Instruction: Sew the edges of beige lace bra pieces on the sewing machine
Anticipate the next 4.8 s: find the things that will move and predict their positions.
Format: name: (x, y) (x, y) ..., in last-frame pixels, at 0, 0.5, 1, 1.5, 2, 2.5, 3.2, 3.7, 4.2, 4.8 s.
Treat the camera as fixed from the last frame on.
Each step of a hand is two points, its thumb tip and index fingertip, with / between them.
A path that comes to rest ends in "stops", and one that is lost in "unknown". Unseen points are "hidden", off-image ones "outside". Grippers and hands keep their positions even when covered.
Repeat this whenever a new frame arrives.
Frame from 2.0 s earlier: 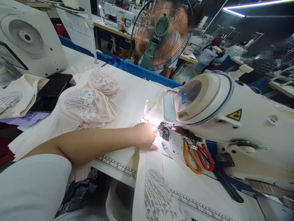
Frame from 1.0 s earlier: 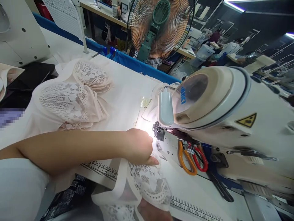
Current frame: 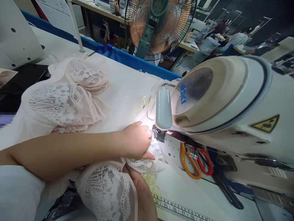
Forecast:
beige lace bra piece: (125, 167) (124, 163) (123, 160) (123, 157) (123, 145) (125, 136) (125, 140) (130, 148) (131, 142) (133, 140)
left hand: (153, 160)/(140, 146) (140, 148)/(146, 141) unknown
right hand: (139, 179)/(119, 156) (140, 194)/(131, 167) (152, 190)/(149, 171) (144, 179)/(146, 158) (142, 164)/(145, 148) (140, 163)/(145, 147) (130, 172)/(128, 157) (149, 160)/(144, 151) (147, 160)/(142, 155) (148, 161)/(142, 158)

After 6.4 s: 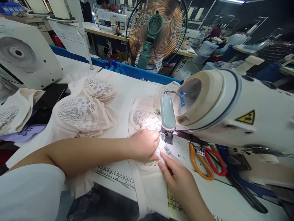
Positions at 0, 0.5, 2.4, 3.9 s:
beige lace bra piece: (145, 135) (145, 128) (148, 114) (149, 101)
left hand: (159, 159)/(155, 143) (158, 153)/(155, 139) unknown
right hand: (161, 162)/(158, 154) (162, 158)/(159, 151) (182, 183)/(160, 161) (171, 164)/(161, 143)

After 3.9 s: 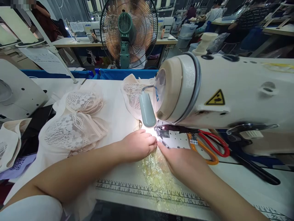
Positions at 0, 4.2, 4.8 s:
beige lace bra piece: (136, 101) (133, 88) (133, 88)
beige lace bra piece: (73, 123) (138, 189) (144, 190)
left hand: (156, 146)/(153, 146) (128, 176)/(133, 164) (148, 188)/(145, 194)
right hand: (171, 159)/(158, 141) (187, 203)/(173, 199) (160, 188)/(169, 197)

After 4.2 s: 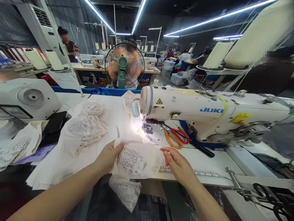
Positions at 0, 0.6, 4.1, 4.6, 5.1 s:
beige lace bra piece: (132, 165) (139, 166) (153, 175) (149, 170) (140, 163)
left hand: (127, 142)/(130, 143) (138, 157)/(136, 165) (143, 143)/(142, 136) (142, 137)/(139, 139) (148, 144)/(140, 146)
right hand: (159, 158)/(154, 164) (146, 159)/(151, 164) unknown

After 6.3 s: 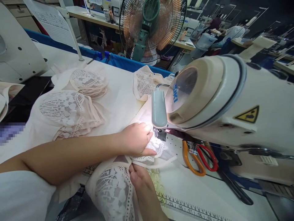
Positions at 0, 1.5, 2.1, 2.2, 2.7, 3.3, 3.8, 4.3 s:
beige lace bra piece: (130, 163) (126, 155) (125, 145) (126, 144) (127, 135) (126, 140) (137, 150) (138, 147)
left hand: (155, 154)/(149, 136) (149, 152)/(148, 150) (147, 136)/(148, 138) (148, 134)/(148, 134) (150, 123)/(148, 124) (150, 130)/(144, 129) (139, 140)/(139, 140) (141, 139)/(146, 136)
right hand: (132, 169)/(121, 149) (153, 164)/(150, 154) (151, 152)/(153, 141) (151, 152)/(153, 139) (156, 157)/(154, 140) (137, 174)/(134, 159) (154, 159)/(150, 151) (157, 155)/(152, 146)

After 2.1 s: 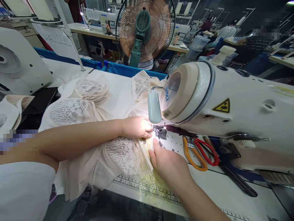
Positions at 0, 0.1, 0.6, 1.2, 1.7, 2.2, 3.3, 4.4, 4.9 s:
beige lace bra piece: (129, 146) (129, 145) (129, 136) (128, 140) (139, 150) (140, 147) (141, 132) (143, 125) (139, 109)
left hand: (148, 136)/(149, 138) (149, 134)/(150, 134) (150, 124)/(148, 124) (150, 129)/(144, 128) (141, 140)/(141, 140) (143, 139)/(147, 136) (138, 146)/(143, 120) (140, 124)/(144, 110) (151, 173)/(155, 158)
right hand: (154, 151)/(154, 140) (153, 150)/(155, 139) (159, 155)/(155, 139) (141, 171)/(138, 157) (156, 157)/(152, 150) (159, 153)/(154, 146) (161, 157)/(152, 141) (176, 180)/(155, 165) (168, 171)/(155, 164)

